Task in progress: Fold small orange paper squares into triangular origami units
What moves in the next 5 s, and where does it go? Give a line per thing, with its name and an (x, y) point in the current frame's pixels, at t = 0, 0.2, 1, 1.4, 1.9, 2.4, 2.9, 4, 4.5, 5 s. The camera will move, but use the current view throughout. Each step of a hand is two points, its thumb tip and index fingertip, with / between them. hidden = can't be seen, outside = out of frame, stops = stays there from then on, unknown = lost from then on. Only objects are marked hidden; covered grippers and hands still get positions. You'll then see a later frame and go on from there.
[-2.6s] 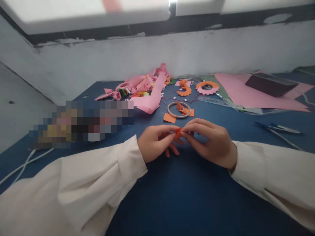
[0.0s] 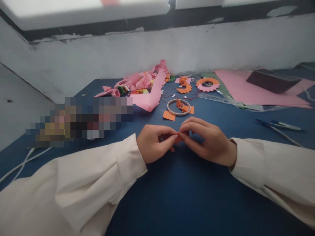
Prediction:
small folded orange paper: (179, 137) (179, 137) (181, 135) (181, 133) (179, 133) (178, 134) (177, 134) (178, 131) (177, 132) (179, 130)
left hand: (178, 137)/(181, 142) (179, 138)/(181, 142) (179, 140)/(181, 140) (180, 132)/(177, 133) (180, 130)/(179, 131) (181, 130)/(178, 131) (179, 128)/(178, 129) (180, 133)/(179, 139) (178, 135)/(178, 139) (179, 132)/(176, 141)
right hand: (183, 135)/(180, 136) (183, 135)/(181, 137) (185, 131)/(184, 133) (185, 131)/(185, 134) (185, 131)/(184, 134) (184, 134)/(181, 141) (184, 137)/(179, 141) (183, 137)/(184, 144) (182, 138)/(183, 144) (183, 133)/(187, 141)

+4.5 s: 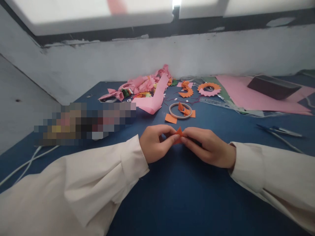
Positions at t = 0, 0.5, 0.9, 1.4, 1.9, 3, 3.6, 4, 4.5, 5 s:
left hand: (180, 137)/(179, 141) (180, 135)/(178, 143) (181, 135)/(176, 145) (181, 137)/(177, 146) (180, 140)/(174, 142) (183, 135)/(181, 134) (183, 136)/(181, 133) (180, 135)/(179, 134) (181, 134)/(180, 134) (182, 135)/(181, 135)
right hand: (183, 140)/(184, 146) (184, 135)/(188, 144) (184, 135)/(190, 144) (186, 132)/(191, 141) (185, 132)/(189, 142) (188, 133)/(187, 138) (187, 132)/(185, 135) (183, 135)/(186, 136) (184, 134)/(185, 137) (187, 134)/(183, 136)

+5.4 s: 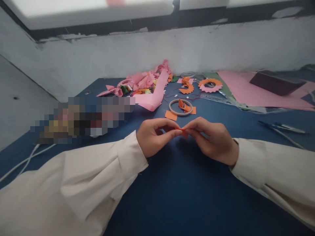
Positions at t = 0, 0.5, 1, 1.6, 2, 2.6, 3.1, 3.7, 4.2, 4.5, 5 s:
left hand: (183, 133)/(182, 131) (183, 133)/(180, 132) (180, 129)/(177, 131) (181, 134)/(181, 133) (182, 132)/(179, 134) (177, 122)/(170, 136) (185, 135)/(180, 151) (184, 143)/(177, 153) (182, 141)/(177, 150) stops
right hand: (189, 130)/(184, 133) (188, 132)/(184, 135) (181, 132)/(184, 135) (185, 133)/(185, 138) (185, 133)/(184, 138) (184, 131)/(186, 137) (176, 153)/(187, 150) (178, 153)/(187, 150) (179, 150)/(185, 149) (179, 150)/(187, 149) (181, 148)/(187, 148)

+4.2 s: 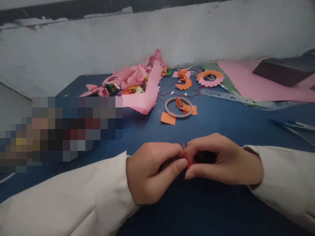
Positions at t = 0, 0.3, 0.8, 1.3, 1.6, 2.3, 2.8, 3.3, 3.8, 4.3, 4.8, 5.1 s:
small folded orange paper: (186, 155) (185, 153) (187, 156) (186, 156) (187, 159) (187, 158) (185, 157) (195, 172) (194, 174) (194, 175) (194, 178) (194, 179)
left hand: (187, 162)/(181, 174) (189, 163)/(179, 175) (186, 163)/(181, 175) (185, 167)/(180, 177) (186, 164)/(182, 174) (183, 167)/(185, 175) (182, 168)/(183, 180) (180, 174)/(182, 168) (187, 180)/(188, 162) (187, 179)/(188, 160) (187, 177)/(191, 162) (187, 177)/(191, 162)
right hand: (184, 175)/(192, 171) (185, 176)/(194, 172) (187, 172)/(196, 172) (186, 174)/(191, 172) (185, 178)/(195, 170) (185, 176)/(194, 169) (189, 166)/(191, 172) (202, 170)/(211, 183) (203, 170)/(203, 176) (210, 188)/(192, 167) (209, 189)/(193, 178) (209, 189)/(195, 180)

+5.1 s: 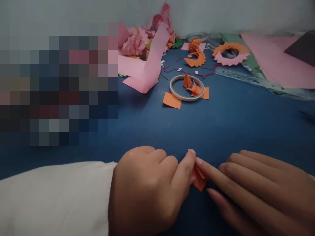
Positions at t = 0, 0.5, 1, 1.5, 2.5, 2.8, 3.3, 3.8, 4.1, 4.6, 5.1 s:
small folded orange paper: (198, 175) (198, 171) (198, 172) (197, 173) (198, 171) (197, 171) (197, 171) (197, 170) (192, 167) stops
left hand: (190, 173)/(195, 155) (187, 172)/(192, 159) (186, 170)/(193, 153) (190, 171)/(192, 152) (186, 170)/(193, 153) (182, 169)/(193, 153) (189, 171)/(195, 153) (183, 171)/(194, 156) (188, 176)/(194, 166) (189, 181)/(195, 162) (189, 185)/(193, 171)
right hand: (218, 189)/(200, 176) (218, 184)/(200, 165) (217, 193)/(198, 163) (224, 201)/(197, 165) (225, 175)/(201, 161) (217, 178)/(201, 165) (221, 177)/(201, 167) (215, 176)/(200, 166) (215, 176)/(201, 166) (211, 179)/(197, 158) (209, 189)/(193, 155)

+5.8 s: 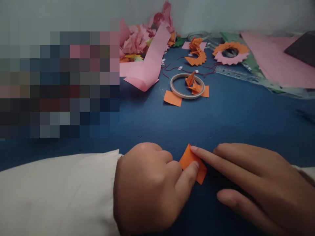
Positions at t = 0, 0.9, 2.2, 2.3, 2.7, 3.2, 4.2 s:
small folded orange paper: (192, 162) (193, 162) (194, 162) (195, 162) (195, 162) (193, 159) (189, 149)
left hand: (187, 181)/(195, 167) (187, 179)/(196, 165) (190, 164)/(185, 154) (191, 166)/(187, 154) (193, 166)/(187, 157) (186, 168)/(182, 172) (195, 164)/(199, 158)
right hand: (221, 193)/(199, 153) (215, 191)/(197, 153) (212, 186)/(203, 181) (211, 184)/(203, 179) (210, 184)/(194, 174) (208, 182)/(192, 169) (211, 196)/(197, 188)

